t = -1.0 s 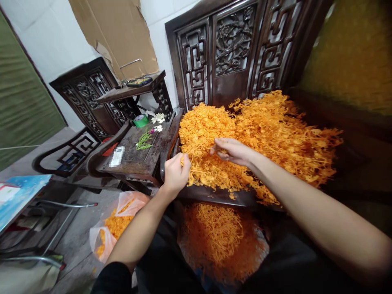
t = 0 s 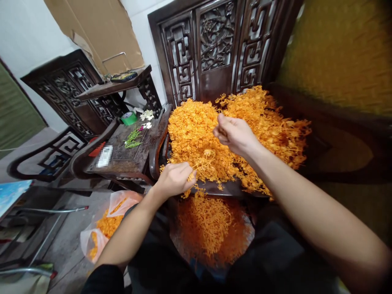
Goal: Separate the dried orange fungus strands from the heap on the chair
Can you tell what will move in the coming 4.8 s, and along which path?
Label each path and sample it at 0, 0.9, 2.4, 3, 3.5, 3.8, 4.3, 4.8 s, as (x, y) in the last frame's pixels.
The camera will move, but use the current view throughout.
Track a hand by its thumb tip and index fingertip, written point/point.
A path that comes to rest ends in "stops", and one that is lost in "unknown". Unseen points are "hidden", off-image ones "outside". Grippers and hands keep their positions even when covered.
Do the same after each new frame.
branched orange fungus sprig: (193, 172) (196, 169) (165, 160) (162, 158) (156, 164) (153, 166) (153, 167) (157, 167)
left hand: (195, 171)/(187, 181) (194, 172)/(188, 181) (151, 145)/(153, 166) (151, 147)/(152, 163) (149, 151)/(148, 167) (145, 151)/(145, 168) (144, 152)/(144, 169) (147, 152)/(147, 169)
right hand: (213, 116)/(217, 131) (206, 135)/(210, 142) unknown

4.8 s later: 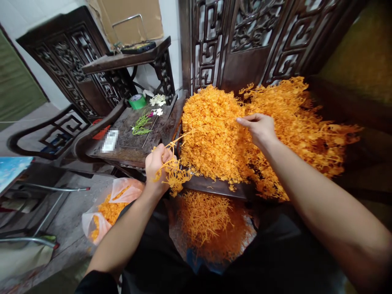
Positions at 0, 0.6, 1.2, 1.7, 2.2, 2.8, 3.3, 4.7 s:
branched orange fungus sprig: (174, 162) (179, 161) (184, 161) (182, 162) (185, 162) (186, 163) (188, 163) (192, 164)
left hand: (164, 142)/(162, 162) (170, 142)/(167, 162) (174, 142)/(171, 161) (174, 142)/(170, 161) (178, 142)/(173, 162) (179, 142)/(174, 163) (180, 142)/(176, 163) (184, 142)/(179, 164)
right hand: (234, 119)/(242, 120) (240, 120)/(246, 121) (240, 126)/(245, 127) (238, 122)/(241, 123) (241, 127)/(236, 118) (243, 119)/(246, 117) (244, 122)/(242, 118) (241, 122)/(256, 106)

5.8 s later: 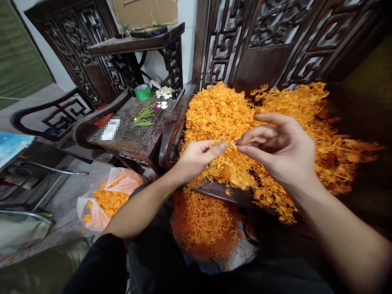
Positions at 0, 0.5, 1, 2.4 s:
branched orange fungus sprig: (225, 160) (229, 168) hidden (203, 159)
left hand: (227, 142)/(224, 156) (234, 155)/(224, 166) unknown
right hand: (240, 148)/(255, 118) (239, 161)/(253, 130) (235, 227)/(227, 235) (210, 146)/(201, 146)

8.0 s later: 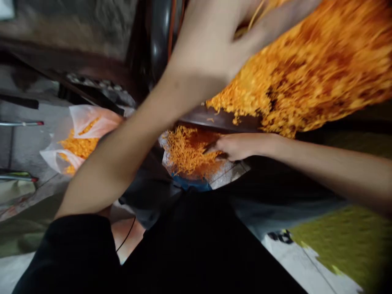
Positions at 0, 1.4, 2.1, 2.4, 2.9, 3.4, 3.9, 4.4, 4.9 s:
branched orange fungus sprig: hidden outside (296, 63) (328, 49) outside outside outside outside hidden
right hand: (215, 156)/(208, 153) outside (317, 66)/(284, 58) outside/(366, 26) unknown

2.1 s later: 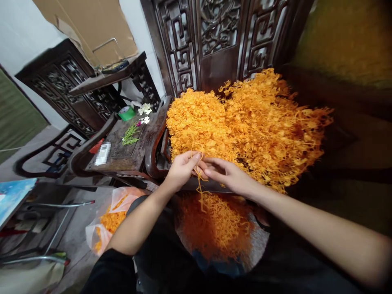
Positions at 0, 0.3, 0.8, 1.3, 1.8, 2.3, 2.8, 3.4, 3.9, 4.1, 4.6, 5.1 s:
branched orange fungus sprig: (200, 170) (203, 168) (200, 149) (192, 158) (187, 152) (187, 156) (192, 156) (196, 156) (193, 161) (187, 155) (190, 160) (189, 158)
left hand: (204, 154)/(204, 158) (208, 164)/(208, 165) (204, 153)/(205, 159) (194, 159)/(192, 168) (185, 156)/(185, 167) (186, 159)/(186, 170) (190, 155)/(188, 166) (192, 156)/(192, 165) (191, 158)/(188, 168) (183, 156)/(183, 164) (185, 160)/(182, 171) (186, 161)/(181, 174)
right hand: (205, 172)/(201, 165) (214, 154)/(217, 156) (208, 138)/(213, 130) (236, 107)/(241, 113) (193, 146)/(194, 137) (190, 148)/(192, 148) (228, 115)/(235, 122) (222, 133)/(216, 139) (246, 114)/(252, 119) (230, 132)/(238, 128) (205, 136)/(203, 147) (202, 147)/(205, 154)

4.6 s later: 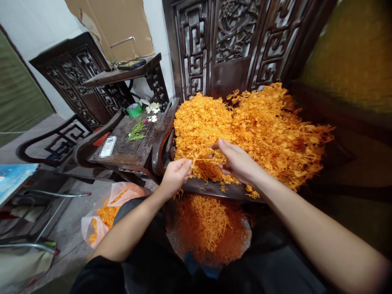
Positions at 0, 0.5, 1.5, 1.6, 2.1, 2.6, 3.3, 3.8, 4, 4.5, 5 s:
branched orange fungus sprig: (197, 160) (196, 159) (192, 157) (194, 159) (195, 157) (201, 161) (203, 162) (205, 171) (207, 175) (212, 165) (217, 177)
left hand: (194, 160)/(188, 170) (194, 161)/(186, 173) (191, 158)/(180, 168) (192, 158)/(181, 168) (192, 159)/(184, 169) (197, 162)/(190, 172) (201, 170)/(192, 183) (200, 169)/(193, 185) (202, 172)/(196, 187) (206, 174)/(213, 168) (220, 161)/(222, 168)
right hand: (214, 139)/(210, 150) (210, 149)/(212, 156) (235, 129)/(242, 143) (233, 132)/(237, 146) (221, 149)/(231, 158) unknown

